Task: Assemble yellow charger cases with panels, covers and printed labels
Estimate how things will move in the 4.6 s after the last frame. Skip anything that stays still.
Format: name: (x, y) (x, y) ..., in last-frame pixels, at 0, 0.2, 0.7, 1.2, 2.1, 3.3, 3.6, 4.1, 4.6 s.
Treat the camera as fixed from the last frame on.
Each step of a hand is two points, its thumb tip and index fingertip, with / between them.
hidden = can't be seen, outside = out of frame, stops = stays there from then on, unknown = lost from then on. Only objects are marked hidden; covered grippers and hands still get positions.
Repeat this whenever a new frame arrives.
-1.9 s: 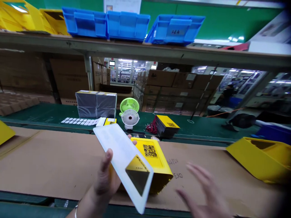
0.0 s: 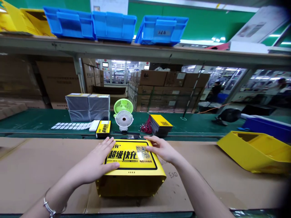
yellow charger case: (131, 170) (131, 170) (131, 170) (128, 170) (159, 159) (242, 151) (241, 153) stops
left hand: (117, 163)/(116, 141) (133, 165)/(128, 142) (122, 168)/(120, 142) (111, 165)/(113, 145) unknown
right hand: (146, 145)/(144, 138) (132, 147)/(132, 135) (135, 159)/(137, 141) (146, 163)/(143, 144) (144, 180)/(139, 165) (213, 148)/(223, 147) (166, 128)/(171, 127) (158, 124)/(168, 124) unknown

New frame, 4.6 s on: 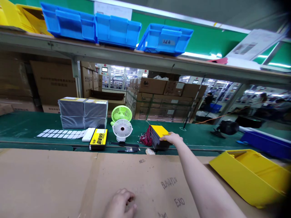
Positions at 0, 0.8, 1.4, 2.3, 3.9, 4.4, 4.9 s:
yellow and black QR panel with wires: (162, 132) (161, 131) (170, 101) outside (113, 201) (107, 185) (119, 188)
left hand: (133, 207)/(136, 201) (134, 207)/(136, 201) (133, 207)/(136, 201) (115, 200)/(126, 191) (102, 176)/(117, 178) (99, 172)/(95, 168) (97, 173)/(103, 172)

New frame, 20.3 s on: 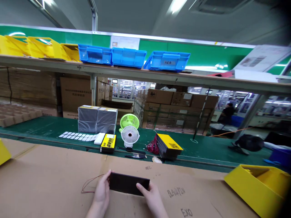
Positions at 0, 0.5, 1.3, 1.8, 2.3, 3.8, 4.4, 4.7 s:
yellow and black QR panel with wires: (130, 184) (129, 184) (130, 186) (127, 185) (134, 176) (127, 166) (124, 172) (122, 175)
yellow charger case: (4, 153) (4, 153) (4, 153) hidden hidden outside stops
right hand: (138, 182)/(137, 179) (139, 183)/(137, 179) (138, 185)/(137, 181) (135, 191)/(133, 190) (141, 184)/(140, 183) (143, 168)/(140, 158) (135, 172)/(129, 170) (133, 171)/(133, 172)

